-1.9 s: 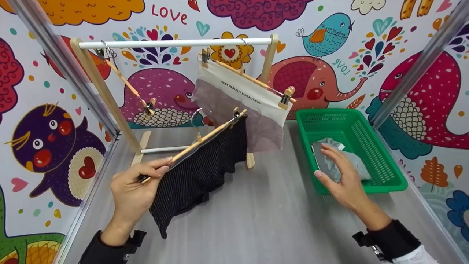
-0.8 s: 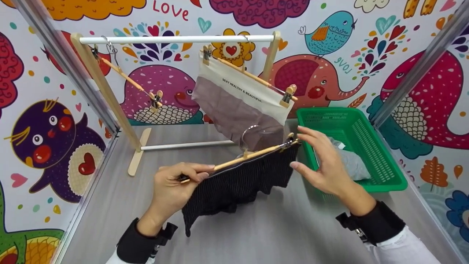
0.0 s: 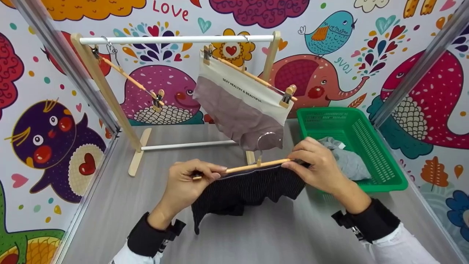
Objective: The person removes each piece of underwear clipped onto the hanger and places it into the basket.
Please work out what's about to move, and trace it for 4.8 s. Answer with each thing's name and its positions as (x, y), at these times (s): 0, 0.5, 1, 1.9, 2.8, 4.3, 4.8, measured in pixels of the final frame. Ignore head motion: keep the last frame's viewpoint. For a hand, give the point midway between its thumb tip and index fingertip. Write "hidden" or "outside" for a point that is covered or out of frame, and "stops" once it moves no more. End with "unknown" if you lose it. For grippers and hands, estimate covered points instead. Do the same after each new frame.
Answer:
black striped underwear: (248, 188) (252, 189) (254, 185) (253, 182) (287, 195) stops
wooden clip hanger: (258, 166) (261, 163) (262, 159) (263, 155) (257, 161) (250, 163) (248, 163)
left hand: (216, 180) (213, 170) (210, 160) unknown
right hand: (285, 166) (288, 165) (292, 164) (293, 161) (287, 166) (295, 156) (296, 157)

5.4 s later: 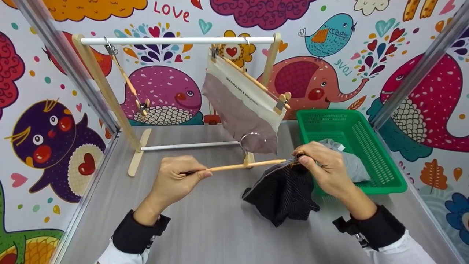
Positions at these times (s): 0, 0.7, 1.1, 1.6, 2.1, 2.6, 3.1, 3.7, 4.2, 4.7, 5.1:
black striped underwear: (283, 194) (285, 202) (285, 202) (285, 202) (285, 202) (285, 202) (285, 202) (271, 200) (272, 201) (275, 197) (279, 196)
wooden clip hanger: (247, 165) (244, 165) (237, 160) (219, 154) (207, 147) (198, 136) (192, 128) (189, 122) (184, 116) (179, 111) (174, 105)
left hand: (210, 178) (206, 179) (201, 177) (185, 177) (176, 174) (169, 167) (167, 163) (166, 158) (165, 151) (162, 146) (158, 139)
right hand: (297, 159) (294, 155) (294, 153) (292, 163) (287, 175) (282, 184) (277, 197) (273, 207) (281, 202) (286, 196) (287, 193)

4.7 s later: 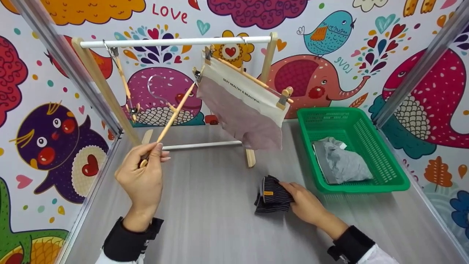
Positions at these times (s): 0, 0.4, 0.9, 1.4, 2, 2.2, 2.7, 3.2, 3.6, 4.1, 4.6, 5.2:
black striped underwear: (274, 197) (277, 195) (283, 186) (293, 171) (308, 160) (314, 158) (325, 149) (336, 143) (348, 141) (354, 155) stops
wooden clip hanger: (177, 112) (171, 106) (165, 92) (162, 77) (163, 74) (164, 74) (167, 77) stops
left hand: (160, 146) (156, 140) (154, 123) (152, 105) (156, 94) (158, 95) (157, 99) (158, 107) (155, 116) (156, 128) (171, 137) (189, 134)
right hand: (286, 195) (288, 192) (295, 183) (309, 169) (328, 158) (334, 153) (340, 145) (351, 137) (364, 133) (376, 133) (373, 137) (353, 138)

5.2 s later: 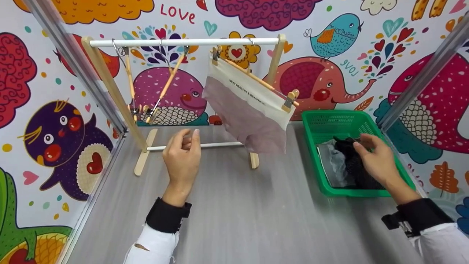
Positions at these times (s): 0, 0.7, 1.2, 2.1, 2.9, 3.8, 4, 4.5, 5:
mauve underwear with cream waistband: (246, 108) (246, 108) (246, 108) (246, 108) (245, 94) (241, 105) (236, 104) (222, 114) (221, 133)
wooden clip hanger: (252, 76) (252, 76) (252, 76) (252, 76) (242, 75) (235, 75) (227, 74) (217, 81) (216, 102)
left hand: (194, 134) (222, 130) (255, 125) (276, 101) (232, 96) (224, 101) (217, 101) (202, 113) (194, 136)
right hand: (359, 142) (337, 149) (332, 155) (325, 159) (323, 160) (324, 159) (326, 157) stops

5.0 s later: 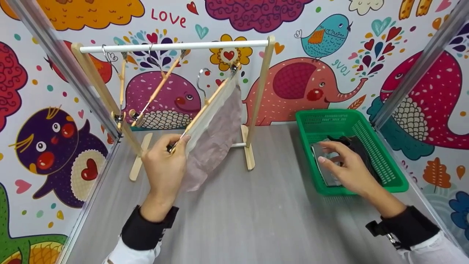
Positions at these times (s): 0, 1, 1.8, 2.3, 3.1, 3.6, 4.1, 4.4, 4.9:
mauve underwear with cream waistband: (214, 136) (228, 167) (248, 188) (254, 193) (255, 190) (270, 198) (295, 204) stops
wooden clip hanger: (207, 105) (227, 141) (257, 158) (262, 165) (267, 162) (266, 163) (268, 162) (266, 165) (264, 166)
left hand: (186, 140) (193, 165) (218, 171) (223, 176) (215, 170) (215, 171) (217, 167) (225, 168) (233, 173)
right hand: (320, 155) (307, 156) (290, 158) (291, 171) (297, 168) (296, 170) (297, 170) (296, 171) (294, 172)

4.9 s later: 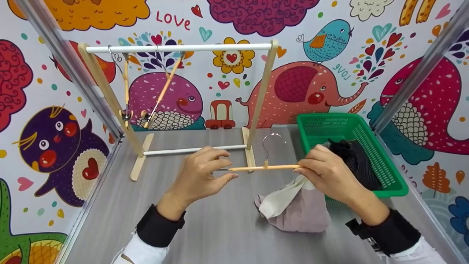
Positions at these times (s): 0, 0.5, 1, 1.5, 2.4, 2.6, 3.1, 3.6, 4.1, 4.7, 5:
mauve underwear with cream waistband: (295, 207) (295, 206) (295, 205) (292, 205) (293, 206) (293, 206) (292, 216) stops
wooden clip hanger: (266, 167) (263, 169) (258, 169) (254, 171) (257, 171) (257, 171) (259, 172) (256, 169) (251, 161) (235, 149) (230, 145)
left hand: (235, 174) (233, 179) (227, 180) (223, 181) (225, 182) (226, 182) (227, 182) (225, 181) (219, 181) (209, 175) (204, 171)
right hand: (295, 173) (294, 173) (299, 168) (304, 166) (306, 166) (307, 167) (310, 167) (307, 160) (310, 160) (297, 183) (292, 191)

